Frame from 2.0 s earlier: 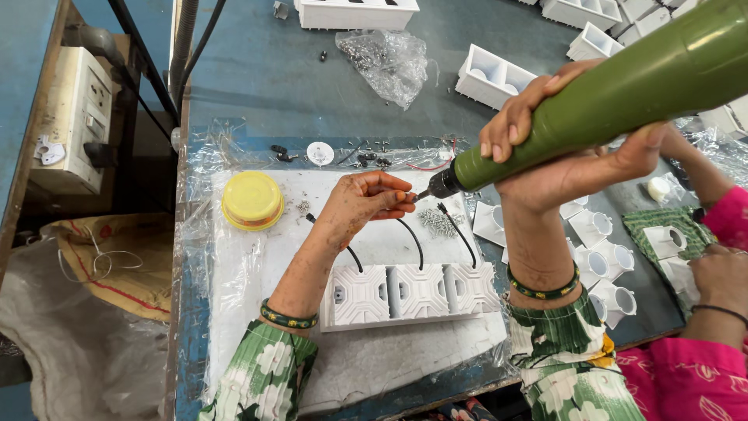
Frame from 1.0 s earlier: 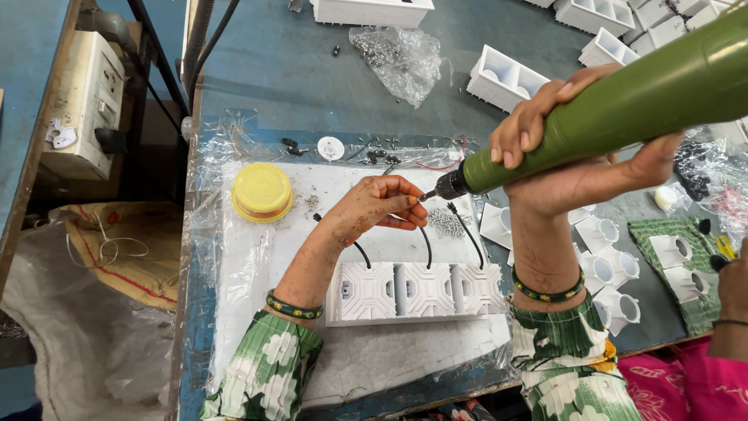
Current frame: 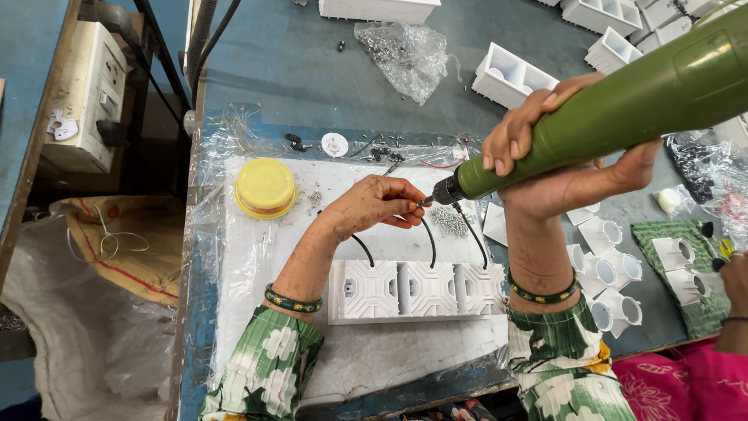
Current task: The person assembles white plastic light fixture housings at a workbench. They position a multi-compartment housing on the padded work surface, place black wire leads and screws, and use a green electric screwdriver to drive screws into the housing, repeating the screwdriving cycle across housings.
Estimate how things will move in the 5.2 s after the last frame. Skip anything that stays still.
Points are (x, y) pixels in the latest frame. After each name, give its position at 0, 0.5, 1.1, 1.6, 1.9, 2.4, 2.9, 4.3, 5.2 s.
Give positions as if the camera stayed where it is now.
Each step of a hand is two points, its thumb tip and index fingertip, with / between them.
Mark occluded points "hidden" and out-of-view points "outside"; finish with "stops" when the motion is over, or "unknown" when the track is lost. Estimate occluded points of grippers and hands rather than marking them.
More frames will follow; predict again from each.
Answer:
green electric screwdriver: (608, 117) (607, 115) (605, 116) (603, 123) (586, 174) (550, 247) (539, 240) (498, 224) (550, 84)
small metal screw: (421, 205) (420, 203) (420, 206) (416, 207) (407, 232) (354, 286) (351, 285) hidden hidden
left hand: (414, 205)/(424, 205) (414, 209)/(426, 205) (411, 212)/(426, 200) (402, 221)/(419, 199) (417, 232)/(424, 228) (427, 248)/(426, 242) (428, 244)/(430, 239) (436, 240)/(440, 238) (408, 251)/(418, 226)
right hand: (667, 152)/(548, 117) (668, 149)/(548, 115) (665, 151)/(548, 119) (681, 158)/(557, 129) (707, 189)/(598, 133) (548, 222)/(519, 232) (602, 243)/(497, 221) (542, 245)/(440, 207) outside

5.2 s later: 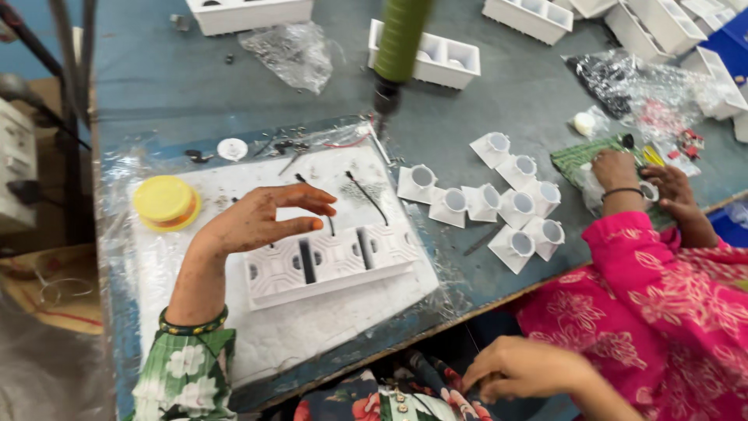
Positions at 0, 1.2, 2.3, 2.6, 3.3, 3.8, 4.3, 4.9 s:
white three-compartment housing with black leads: (331, 262) (418, 206) (537, 91) (518, 86) (511, 78) stops
white square-based reflector cup: (417, 182) (417, 182) (417, 182) (417, 182) (415, 181) (282, 266) (269, 279) (269, 279)
white square-based reflector cup: (449, 206) (449, 206) (449, 206) (449, 206) (449, 206) (449, 206) (438, 205) (421, 203)
left hand: (319, 227)/(330, 203) (372, 277)/(342, 165) (360, 325)/(347, 291) (365, 327)/(356, 298) (376, 335)/(361, 301) (384, 333)/(379, 315) (382, 340)/(377, 323) (384, 339)/(378, 324)
right hand: (487, 389)/(465, 385) (413, 319)/(414, 263) (524, 109)/(578, 89) (499, 107)/(556, 80) (409, 194)/(408, 161) (307, 274)/(283, 237) (410, 220)/(416, 178) (417, 210)/(418, 182)

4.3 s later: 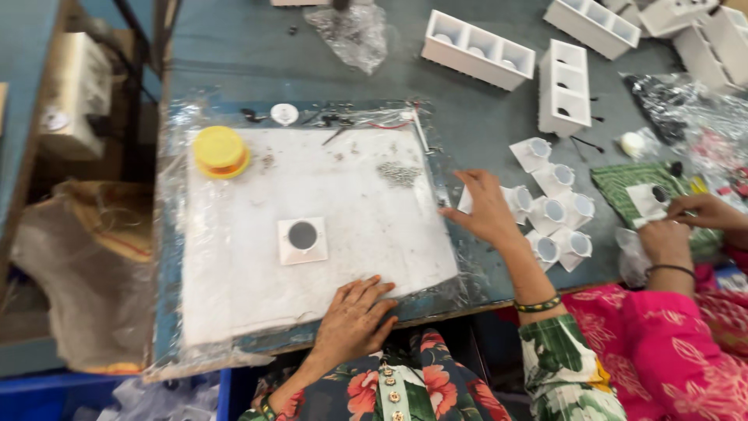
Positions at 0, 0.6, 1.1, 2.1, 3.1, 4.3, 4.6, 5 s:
white three-compartment housing with black leads: (477, 50) (477, 50) (477, 50) (477, 50) (479, 52) (408, 253) (391, 341) (385, 206)
white square-based reflector cup: (470, 200) (453, 196) (349, 224) (354, 227) (354, 227) (354, 227) (354, 227) hidden
white square-based reflector cup: (517, 202) (517, 202) (517, 202) (425, 215) (405, 222) (405, 222) (405, 222) hidden
left hand: (393, 321)/(391, 304) (395, 320)/(392, 305) (393, 320)/(392, 304) (388, 322)/(388, 307) (385, 298)/(383, 289) (344, 330)/(345, 266) (323, 359)/(369, 302) (331, 258)/(331, 180)
right hand: (438, 213)/(451, 172) (447, 204)/(452, 177) (350, 242)/(345, 204) (432, 233)/(422, 200) (454, 82)/(479, 47) (414, 216)/(402, 232) (355, 300)/(346, 306) (441, 231)/(423, 158)

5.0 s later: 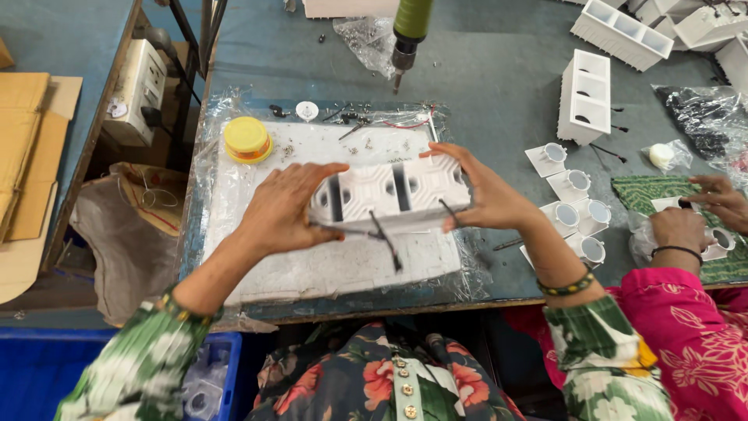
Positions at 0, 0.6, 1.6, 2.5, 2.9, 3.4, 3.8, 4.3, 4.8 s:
white three-compartment housing with black leads: (389, 193) (374, 200) (380, 212) (379, 221) (372, 220) (365, 225) stops
left hand: (339, 243)/(344, 170) (338, 227)/(350, 168) (331, 236)/(342, 184) (330, 257)/(341, 197) (395, 255)/(387, 182) (411, 281)/(413, 215) (404, 290)/(410, 227) (413, 289)/(417, 221) (426, 275)/(435, 212)
right hand: (444, 222)/(431, 154) (415, 225)/(415, 167) (392, 236)/(399, 176) (403, 256)/(413, 199) (428, 259)/(443, 206) (471, 242)/(462, 221) (446, 252)/(442, 245) (462, 189)/(453, 186) outside

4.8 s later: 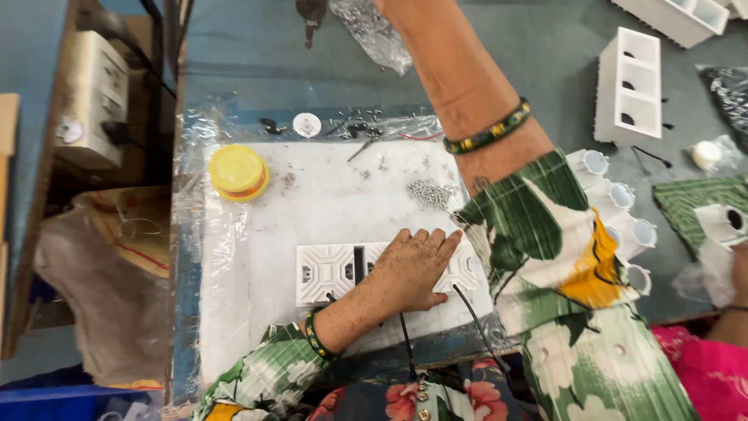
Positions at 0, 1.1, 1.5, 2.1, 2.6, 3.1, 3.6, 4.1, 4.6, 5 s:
green electric screwdriver: (311, 12) (534, 190) (527, 195) (539, 200) (633, 228) (683, 283) (663, 293) (625, 292) (615, 293) (610, 293)
white three-compartment housing with black leads: (386, 271) (389, 278) (388, 281) (389, 281) (381, 282) (371, 283) (366, 283) stops
left hand: (445, 302)/(455, 232) (430, 312)/(419, 244) (434, 315)/(423, 249) (433, 314)/(422, 248) (423, 310)/(416, 245) (415, 311)/(411, 244) (409, 314)/(408, 244) stops
right hand: outside (562, 225)/(484, 184) (556, 230)/(479, 192) (572, 239)/(489, 192) outside/(586, 219) (720, 350)/(589, 264) (675, 353)/(559, 266) (651, 350)/(540, 263) (640, 353)/(531, 263) (636, 344)/(530, 263)

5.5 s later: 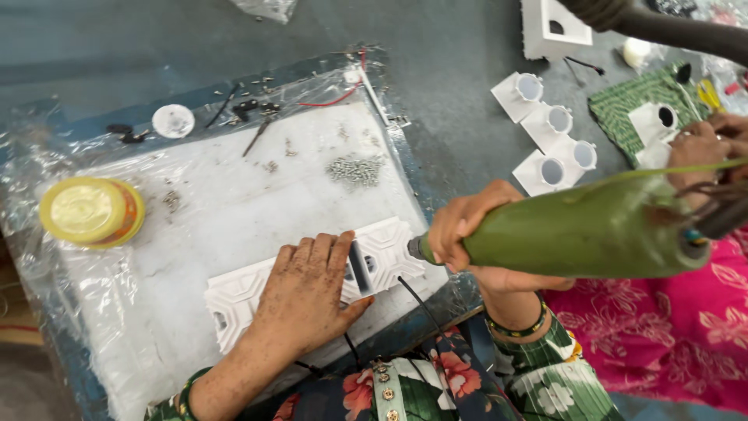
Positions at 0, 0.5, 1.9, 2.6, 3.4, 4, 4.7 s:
green electric screwdriver: (567, 232) (569, 194) (482, 184) (421, 177) (445, 197) (541, 109) (484, 100)
white three-compartment housing with black leads: (316, 283) (321, 274) (308, 270) (299, 281) (306, 274) (323, 251) (323, 251)
left hand: (367, 299)/(346, 230) (366, 295)/(348, 228) (382, 278)/(367, 207) (365, 284)/(349, 222) (373, 280)/(357, 211) (379, 232)/(365, 183) (304, 167)/(317, 165)
right hand: (591, 286)/(473, 225) (607, 247)/(487, 204) (513, 237)/(420, 194) (482, 238)/(383, 199) (487, 244)/(395, 192) (590, 164)/(469, 128) (523, 138)/(437, 105)

